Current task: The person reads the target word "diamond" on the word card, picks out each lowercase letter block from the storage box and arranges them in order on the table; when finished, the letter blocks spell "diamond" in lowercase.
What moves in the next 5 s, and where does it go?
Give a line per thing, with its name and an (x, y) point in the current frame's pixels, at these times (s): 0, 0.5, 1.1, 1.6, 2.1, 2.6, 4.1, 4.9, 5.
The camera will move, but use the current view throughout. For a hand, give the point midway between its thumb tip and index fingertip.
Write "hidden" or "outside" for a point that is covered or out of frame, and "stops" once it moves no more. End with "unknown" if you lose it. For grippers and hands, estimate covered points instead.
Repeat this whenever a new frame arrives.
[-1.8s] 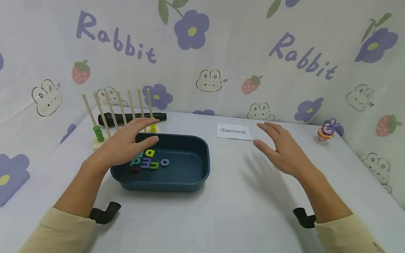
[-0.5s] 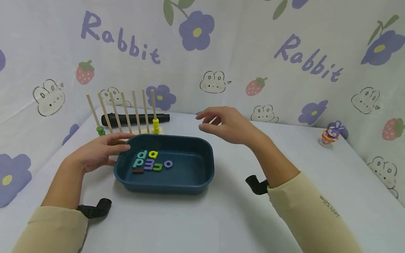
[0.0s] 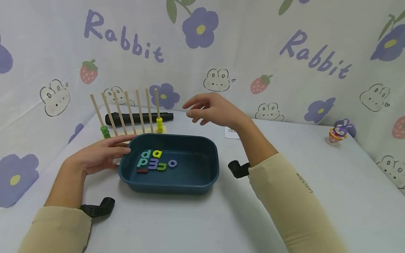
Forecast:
teal letter d block: (146, 154) (146, 154) (146, 154) (146, 154) (146, 154) (148, 156) (149, 157) (158, 156) (157, 155)
right hand: (190, 114) (174, 121) (162, 133) (155, 145) (153, 151) (156, 156) (158, 155) (164, 155) (164, 155)

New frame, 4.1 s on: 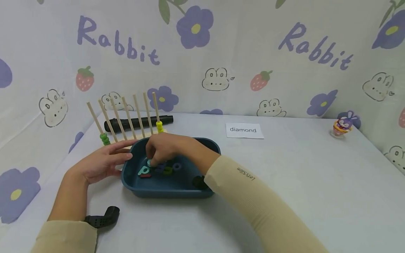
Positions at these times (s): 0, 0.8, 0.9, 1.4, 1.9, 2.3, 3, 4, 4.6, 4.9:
teal letter d block: (150, 162) (159, 160) (158, 160) (155, 152) (162, 139) (175, 125) (204, 130) (239, 161) (239, 166) (238, 166)
right hand: (159, 159) (165, 159) (165, 159) (162, 151) (168, 136) (180, 125) (208, 131) (241, 160) (240, 164) (240, 164)

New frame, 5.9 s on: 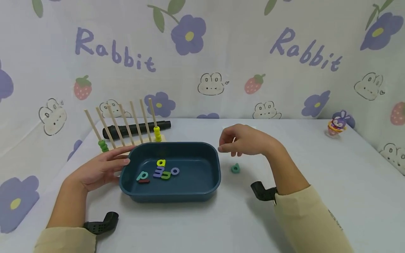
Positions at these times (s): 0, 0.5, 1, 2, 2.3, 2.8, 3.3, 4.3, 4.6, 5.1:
dark red letter i block: (144, 181) (144, 181) (144, 181) (144, 181) (142, 180) (145, 178) (147, 158) (177, 137) (189, 134) (211, 133)
right hand: (223, 148) (189, 139) (166, 145) (152, 175) (151, 177) (154, 177) (154, 159) (184, 137) (193, 137) (213, 138)

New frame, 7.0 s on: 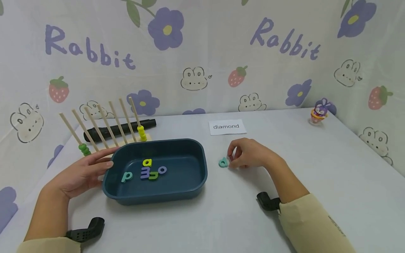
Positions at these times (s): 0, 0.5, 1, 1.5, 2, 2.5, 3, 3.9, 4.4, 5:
right hand: (231, 159) (231, 160) (229, 159) (229, 160) (230, 159) (224, 146) (195, 137) (157, 148) (154, 161) (154, 166)

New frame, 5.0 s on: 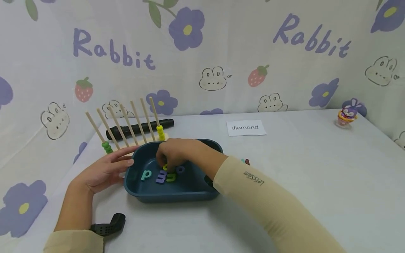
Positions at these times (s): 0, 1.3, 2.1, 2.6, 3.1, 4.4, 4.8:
yellow letter a block: (166, 167) (181, 137) (224, 136) (247, 142) (253, 151) (255, 163) (255, 163)
right hand: (172, 166) (186, 137) (224, 139) (246, 143) (253, 152) (255, 162) (255, 161)

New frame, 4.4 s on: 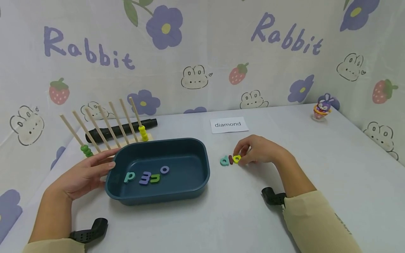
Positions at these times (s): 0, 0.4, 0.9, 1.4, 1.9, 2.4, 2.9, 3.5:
right hand: (238, 158) (238, 157) (231, 144) (208, 134) (185, 133) (160, 148) (148, 165) (149, 176)

